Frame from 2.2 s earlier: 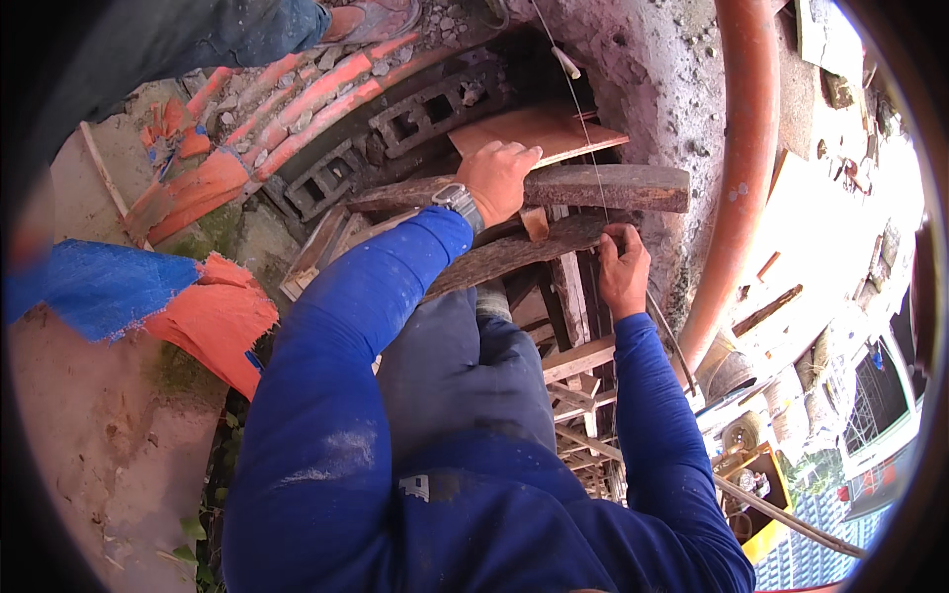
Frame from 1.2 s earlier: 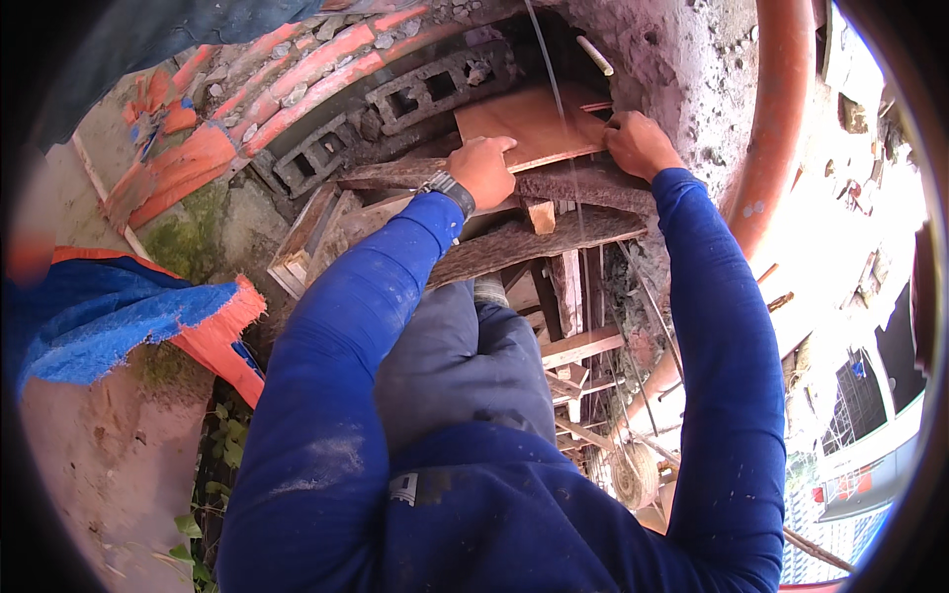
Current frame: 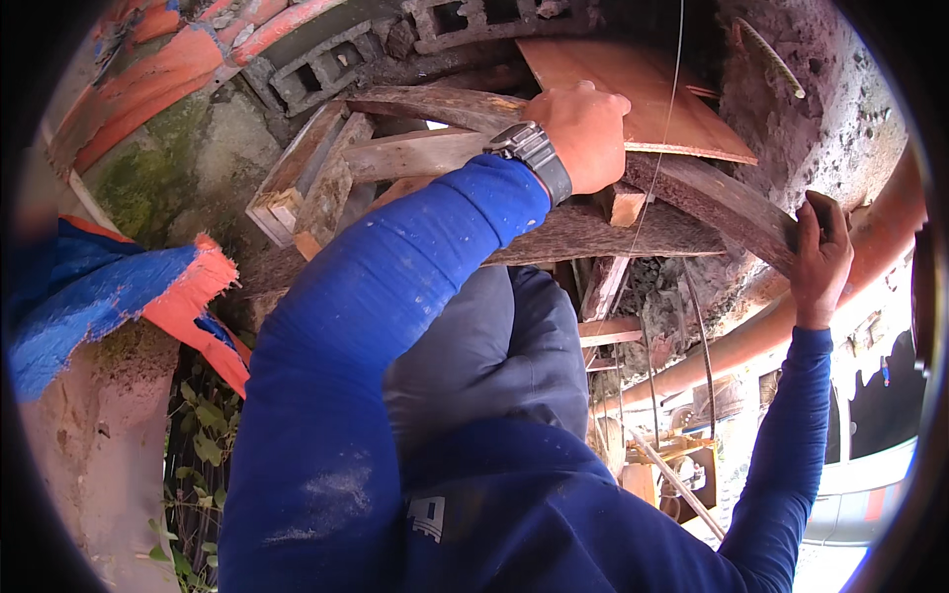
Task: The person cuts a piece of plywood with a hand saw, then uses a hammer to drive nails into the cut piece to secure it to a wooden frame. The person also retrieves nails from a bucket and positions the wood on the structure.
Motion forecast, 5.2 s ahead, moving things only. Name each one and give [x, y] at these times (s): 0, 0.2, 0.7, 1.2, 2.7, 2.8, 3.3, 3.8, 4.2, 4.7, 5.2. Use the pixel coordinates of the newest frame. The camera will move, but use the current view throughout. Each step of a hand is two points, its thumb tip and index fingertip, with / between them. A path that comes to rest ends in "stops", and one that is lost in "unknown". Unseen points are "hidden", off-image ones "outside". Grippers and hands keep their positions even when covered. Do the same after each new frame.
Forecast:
small reddish plywood panel: [638, 101] [631, 100] [605, 90] [621, 91] [600, 38] [578, 28] [610, 49] [640, 87] [651, 97] [651, 96] [632, 96]
metal-handled claw hammer: hidden hidden hidden hidden [665, 367] [667, 352] [684, 460] [658, 247] [652, 211] [651, 215] [664, 235]
left hand: [604, 139]/[618, 111] [605, 140]/[614, 115] [601, 153]/[597, 135] [589, 144]/[597, 128] [529, 59]/[517, 41] [507, 55]/[498, 33] [521, 64]/[516, 46] [548, 88]/[551, 73] [562, 106]/[557, 89] [562, 104]/[560, 91] [582, 134]/[593, 99]
right hand: [809, 206]/[807, 193] [819, 213]/[818, 201] [829, 221]/[829, 212] [820, 217]/[821, 207] [671, 365]/[670, 359] [679, 354]/[678, 347] [675, 450]/[666, 446] [607, 298]/[590, 301] [622, 269]/[598, 270] [606, 272]/[581, 278] [632, 277]/[604, 284]

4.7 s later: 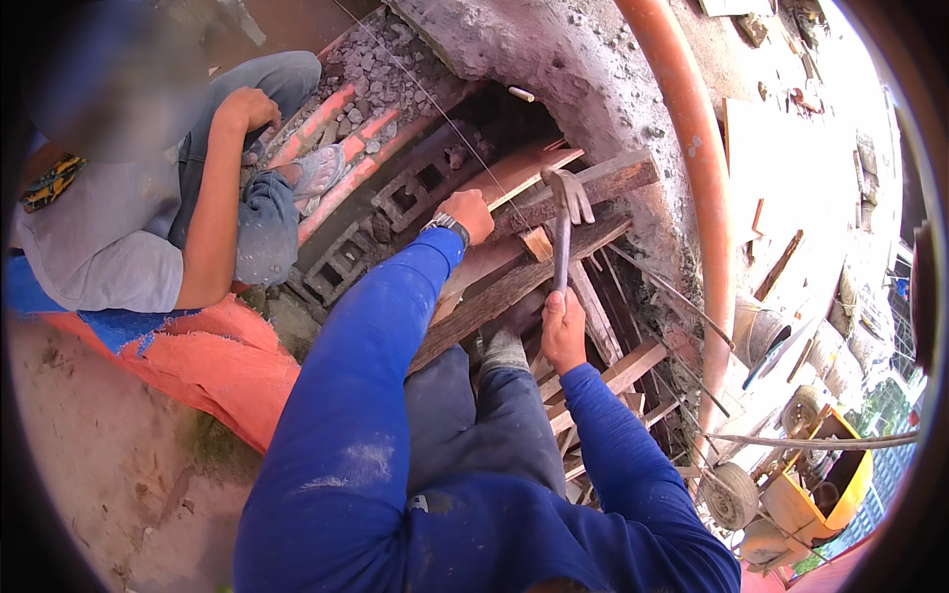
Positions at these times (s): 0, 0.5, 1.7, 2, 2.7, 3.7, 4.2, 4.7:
small reddish plywood panel: [522, 173] [503, 182] [505, 186] [504, 185] [503, 186] [504, 179] [504, 179] [486, 195]
metal-handled claw hammer: [562, 240] [582, 247] [626, 254] [601, 249] [596, 237] [586, 240] [495, 275] [405, 243]
left hand: [478, 214]/[476, 208] [493, 223]/[491, 200] [491, 213]/[492, 212] [493, 209]/[494, 208] [498, 208]/[497, 209] [473, 226]/[468, 200] [461, 310]/[454, 294] [508, 254]/[488, 234]
right hand: [556, 294]/[549, 312] [579, 287]/[570, 308] [597, 289]/[587, 303] [590, 290]/[583, 309] [589, 282]/[582, 300] [585, 285]/[579, 305] [541, 329]/[532, 298] [457, 251]/[430, 230]

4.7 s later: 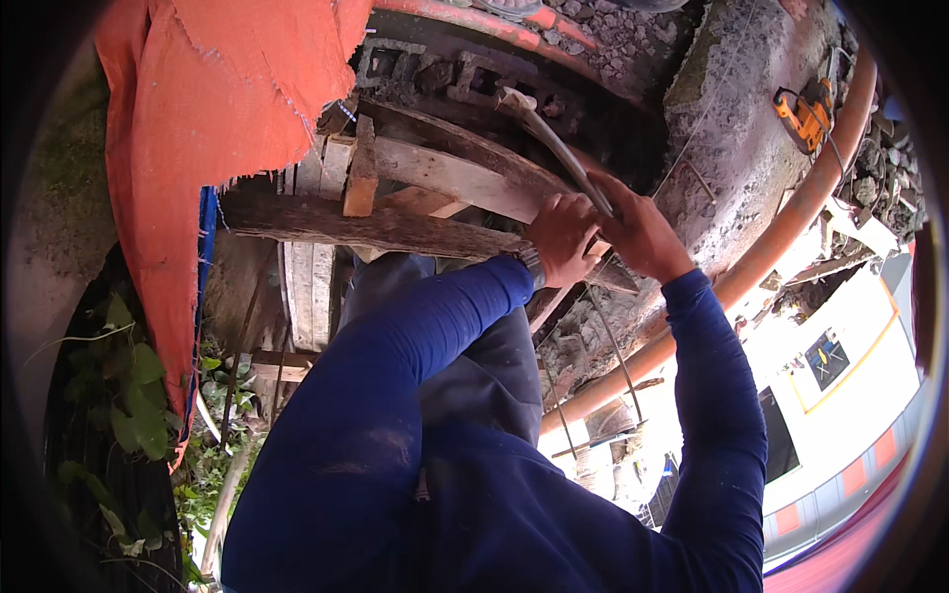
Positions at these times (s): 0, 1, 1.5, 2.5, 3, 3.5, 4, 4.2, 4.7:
small reddish plywood panel: [590, 178] [591, 168] [590, 169] [590, 170] [592, 170] [591, 169] [592, 169] [587, 170] [615, 193]
metal-handled claw hammer: [560, 153] [545, 126] [543, 124] [546, 123] [546, 127] [514, 106] [549, 125] [540, 115] [563, 141]
left hand: [595, 245]/[598, 218] [644, 216]/[636, 216] [641, 218]/[635, 216] [641, 222]/[635, 220] [637, 218]/[632, 217] [638, 216]/[631, 215] [634, 213]/[629, 214] [624, 211]/[619, 211] [611, 205]/[611, 198]
right hand: [605, 218]/[594, 175] [579, 138]/[556, 120] [577, 133]/[552, 116] [589, 138]/[566, 123] [595, 142]/[569, 126] [576, 129]/[546, 111] [595, 138]/[569, 125] [590, 143]/[565, 120] [580, 224]/[586, 178]

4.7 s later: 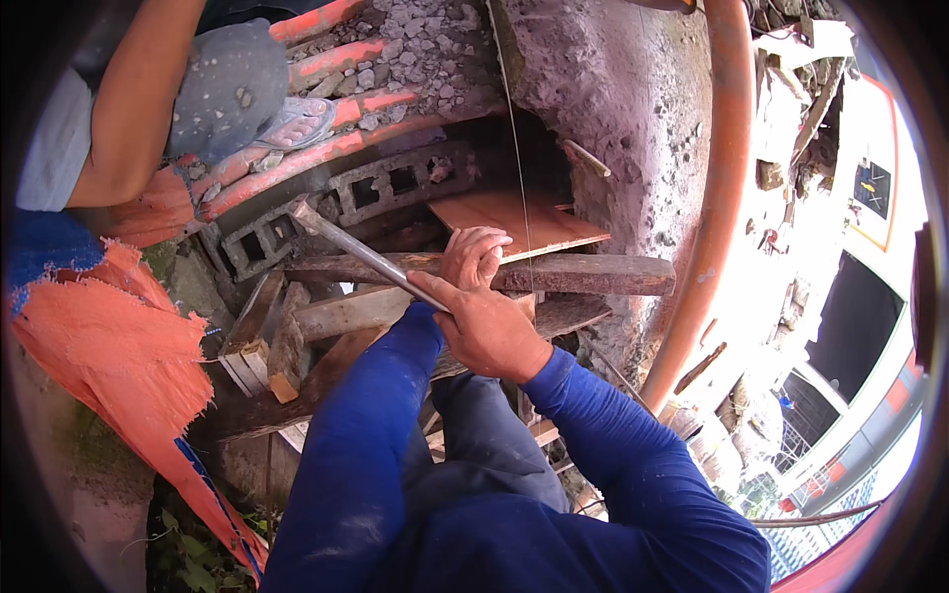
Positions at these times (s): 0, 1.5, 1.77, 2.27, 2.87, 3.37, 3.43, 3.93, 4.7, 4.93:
small reddish plywood panel: [522, 222] [507, 223] [485, 195] [480, 207] [498, 211] [513, 220] [518, 228] [519, 227] stops
metal-handled claw hammer: [371, 258] [440, 378] [450, 369] [447, 341] [514, 340] [513, 340] [496, 339] [419, 363] [505, 352] [550, 360]
left hand: [503, 252]/[505, 241] [465, 225]/[472, 219] [455, 203]/[457, 190] [473, 214]/[468, 190] [416, 242]/[412, 232] [462, 247]/[459, 241] [478, 244]/[473, 235] [495, 265]/[477, 231] [479, 247]/[465, 227] [477, 246]/[459, 230]
right hand: [445, 320]/[420, 272] [484, 439]/[484, 394] [459, 441]/[466, 396] [460, 422]/[466, 380] [528, 428]/[531, 395] [553, 423]/[553, 394] [544, 423]/[543, 392] [492, 439]/[483, 403] [545, 430]/[541, 406] [559, 428]/[562, 418]

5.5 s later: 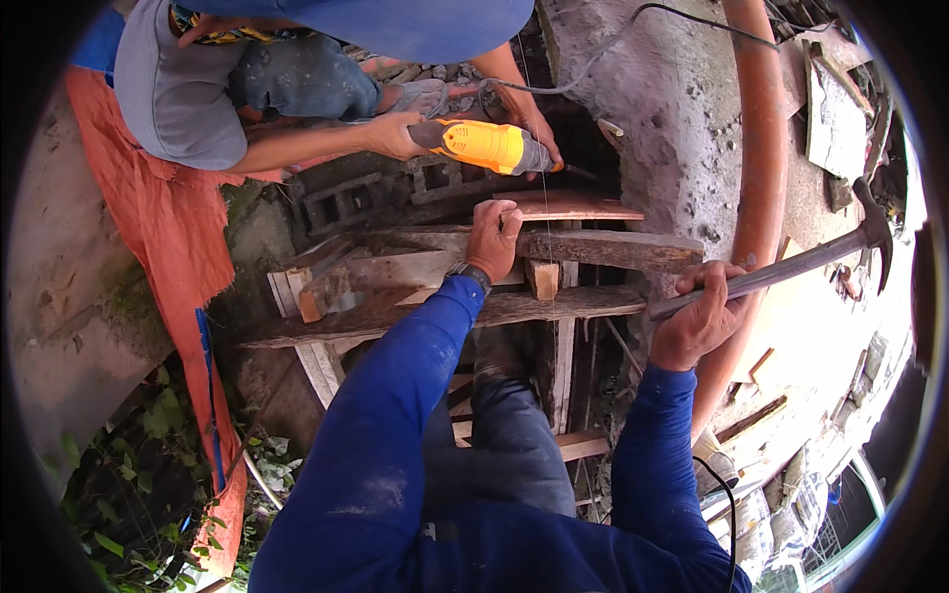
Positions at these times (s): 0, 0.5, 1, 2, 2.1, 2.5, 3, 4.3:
metal-handled claw hammer: [793, 264] [833, 229] [831, 214] [822, 213] [821, 214] [819, 216] [825, 218] [845, 202]
right hand: [715, 268]/[716, 271] [781, 225]/[783, 232] [780, 225]/[781, 235] [780, 227]/[782, 234] [779, 227]/[781, 234] [779, 228]/[779, 236] [779, 230]/[782, 236] [800, 199]/[801, 206]

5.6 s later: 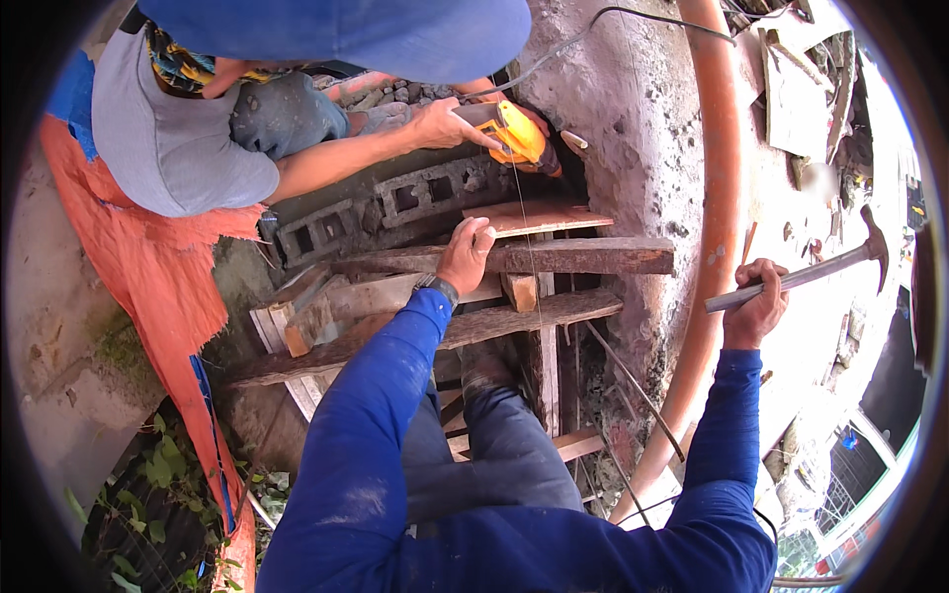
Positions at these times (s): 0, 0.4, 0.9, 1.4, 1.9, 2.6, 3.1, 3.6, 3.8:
small reddish plywood panel: [535, 219] [535, 218] [534, 219] [525, 220] [511, 236] [490, 224] stops
metal-handled claw hammer: [813, 273] [798, 270] [780, 297] [614, 325] [461, 241] [405, 215] [384, 231] [507, 191] [460, 198]
left hand: [490, 232]/[484, 220] [489, 231]/[482, 219] [494, 229]/[485, 219] [514, 240]/[491, 215] [530, 268]/[496, 220] [536, 275]/[501, 219] stops
right hand: [768, 262]/[765, 271] [750, 275]/[747, 282] [726, 337]/[727, 351] [646, 370]/[665, 369] [525, 271]/[498, 241] [446, 201]/[418, 198] [427, 219]/[401, 217] [540, 181]/[519, 183] [501, 188]/[479, 182]

